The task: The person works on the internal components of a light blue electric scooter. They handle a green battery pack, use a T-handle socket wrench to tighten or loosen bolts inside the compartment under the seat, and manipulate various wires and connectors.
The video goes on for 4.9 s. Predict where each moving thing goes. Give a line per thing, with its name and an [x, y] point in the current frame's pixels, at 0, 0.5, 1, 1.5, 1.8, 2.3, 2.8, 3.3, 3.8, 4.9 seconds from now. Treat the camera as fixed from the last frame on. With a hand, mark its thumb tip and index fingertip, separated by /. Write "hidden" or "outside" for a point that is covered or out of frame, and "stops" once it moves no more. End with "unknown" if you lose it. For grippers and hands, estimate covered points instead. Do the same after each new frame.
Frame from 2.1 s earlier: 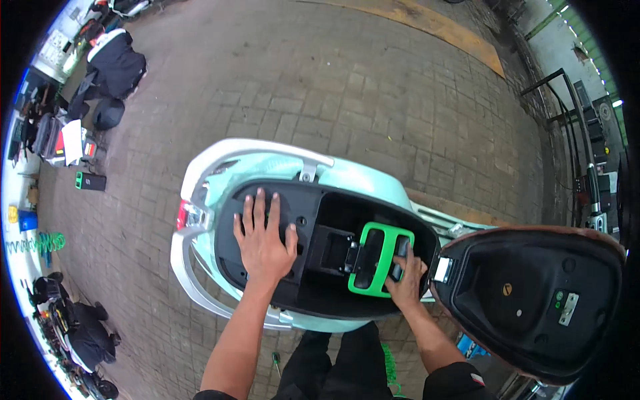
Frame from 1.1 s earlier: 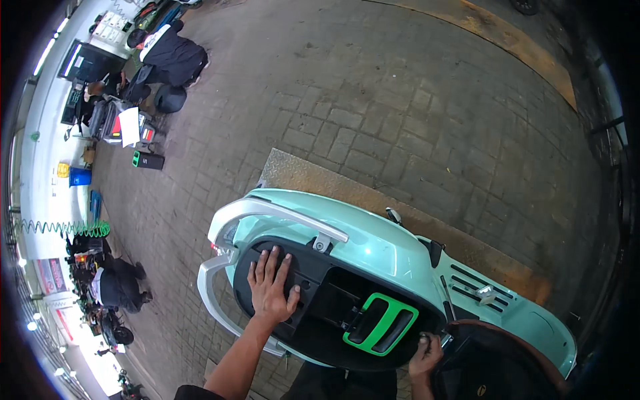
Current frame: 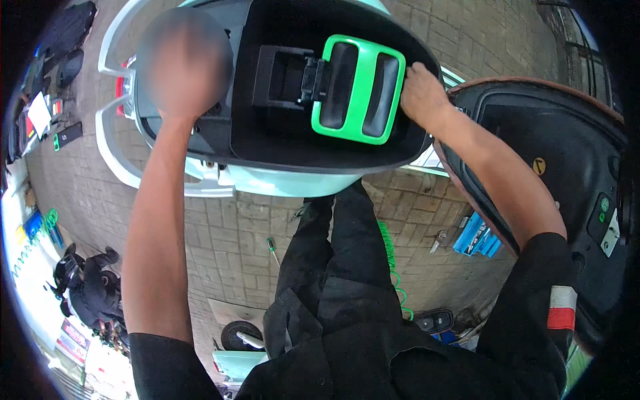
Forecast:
right hand: [411, 100]/[413, 98] [408, 86]/[409, 80] [401, 84]/[408, 72] [408, 79]/[416, 67] [413, 90]/[414, 66] [421, 92]/[424, 70] [419, 92]/[418, 70] [422, 93]/[424, 92] [399, 87]/[400, 83] [405, 86]/[411, 70]

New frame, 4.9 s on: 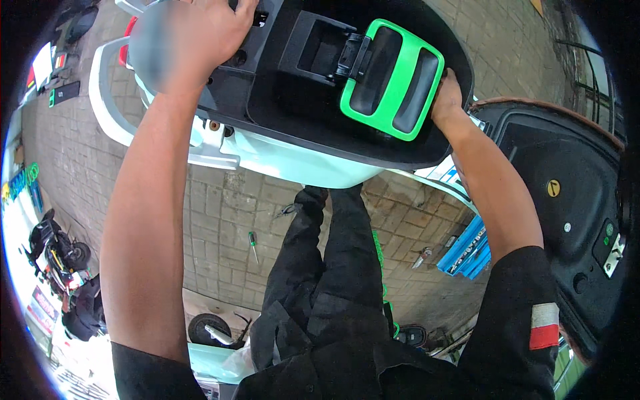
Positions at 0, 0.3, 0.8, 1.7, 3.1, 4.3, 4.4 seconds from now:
right hand: [421, 92]/[428, 77] [420, 94]/[427, 83] [421, 92]/[424, 77] [423, 93]/[427, 78] [392, 240]/[396, 232] [467, 88]/[464, 85] [459, 107]/[461, 102]

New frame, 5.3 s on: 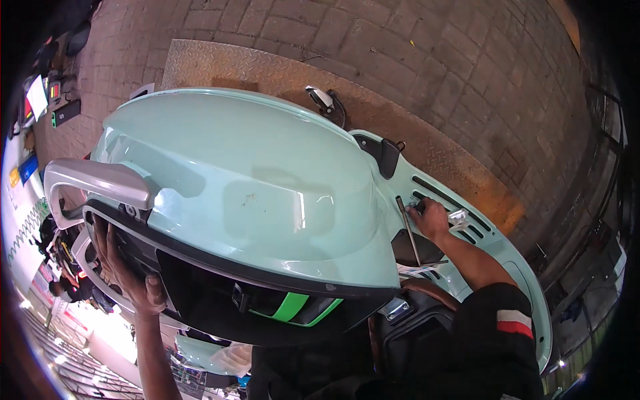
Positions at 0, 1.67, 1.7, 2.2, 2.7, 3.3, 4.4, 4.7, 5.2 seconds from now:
small silver bolt: hidden [155, 261] [156, 259] [155, 261] [160, 257] [166, 252] [148, 267] stops
small silver bolt: hidden hidden hidden hidden hidden hidden hidden [200, 312] [178, 293]
left hand: [154, 277]/[106, 222] [142, 221]/[121, 193] [142, 220]/[121, 192] [143, 221]/[119, 190] [188, 190]/[152, 133] [138, 217]/[114, 185] stops
right hand: [411, 210]/[422, 210] [175, 258]/[164, 247] [176, 256]/[166, 244] [173, 256]/[166, 248] [209, 191]/[205, 167] [176, 238]/[176, 238] [170, 236]/[180, 232] [196, 315]/[198, 298] [185, 296]/[174, 293]

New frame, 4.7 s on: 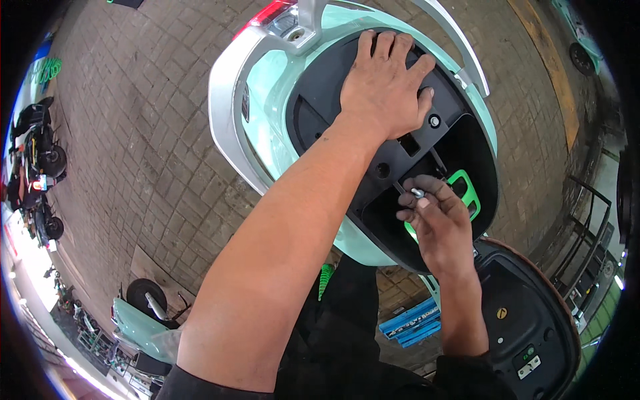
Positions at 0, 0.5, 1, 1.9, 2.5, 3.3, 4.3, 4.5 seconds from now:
small silver bolt: [418, 193] [385, 172] [385, 169] [387, 169] [382, 172] [370, 165] hidden hidden
left hand: [427, 87]/[425, 56] [430, 86]/[427, 55] [431, 87]/[430, 55] [430, 86]/[428, 53] [430, 86]/[427, 52] [413, 82]/[414, 50] [393, 86]/[398, 53] [382, 86]/[385, 52]
right hand: [428, 189]/[420, 178] [394, 177]/[392, 168] [396, 175]/[394, 171] [400, 177]/[396, 173] [394, 176]/[389, 169] [375, 180]/[381, 170] [361, 177]/[363, 173] [350, 175]/[355, 172]

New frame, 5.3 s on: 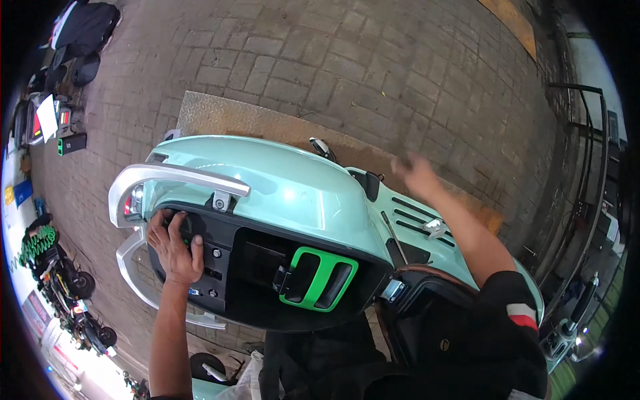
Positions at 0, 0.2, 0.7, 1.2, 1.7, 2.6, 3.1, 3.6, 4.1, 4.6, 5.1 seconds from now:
T-handle socket wrench: [394, 238] [394, 238] [398, 205] hidden hidden [141, 390] [135, 387] [131, 385] [126, 384] stops
left hand: [199, 236]/[180, 212] [198, 242]/[178, 215] [199, 238]/[178, 213] [212, 226]/[196, 203] [216, 215]/[196, 191] [224, 216]/[205, 184] stops
right hand: [394, 163]/[404, 165] [407, 255]/[411, 239] [402, 216]/[406, 207] [485, 92]/[474, 82] outside/[140, 353] [226, 367]/[233, 362] [218, 357]/[220, 357] [212, 348]/[215, 350] [204, 351]/[208, 341] [205, 354]/[206, 345] [202, 353]/[207, 339]

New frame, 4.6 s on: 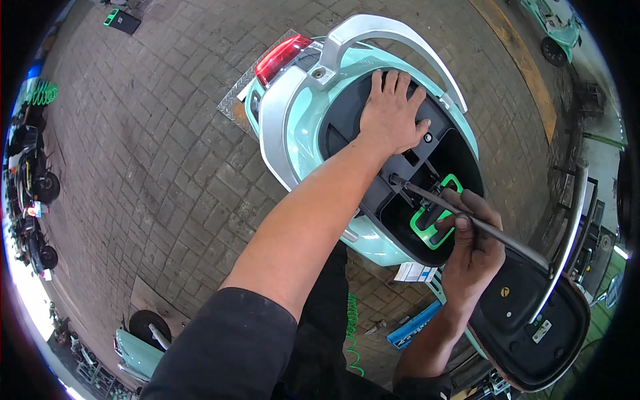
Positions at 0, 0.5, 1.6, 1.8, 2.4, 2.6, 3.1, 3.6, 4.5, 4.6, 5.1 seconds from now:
T-handle socket wrench: [483, 226] [485, 214] [482, 219] [482, 224] [488, 222] [478, 233] [487, 223] [482, 206] [486, 216] [489, 212] [497, 218]
right hand: [458, 214]/[465, 199] [464, 207]/[470, 190] [492, 228]/[527, 186] [536, 249]/[565, 202] [538, 270]/[572, 218] [532, 287]/[557, 242] [557, 272]/[562, 224] [559, 266]/[566, 223] [567, 230]/[581, 195] [564, 254]/[574, 212] [532, 252]/[549, 208]

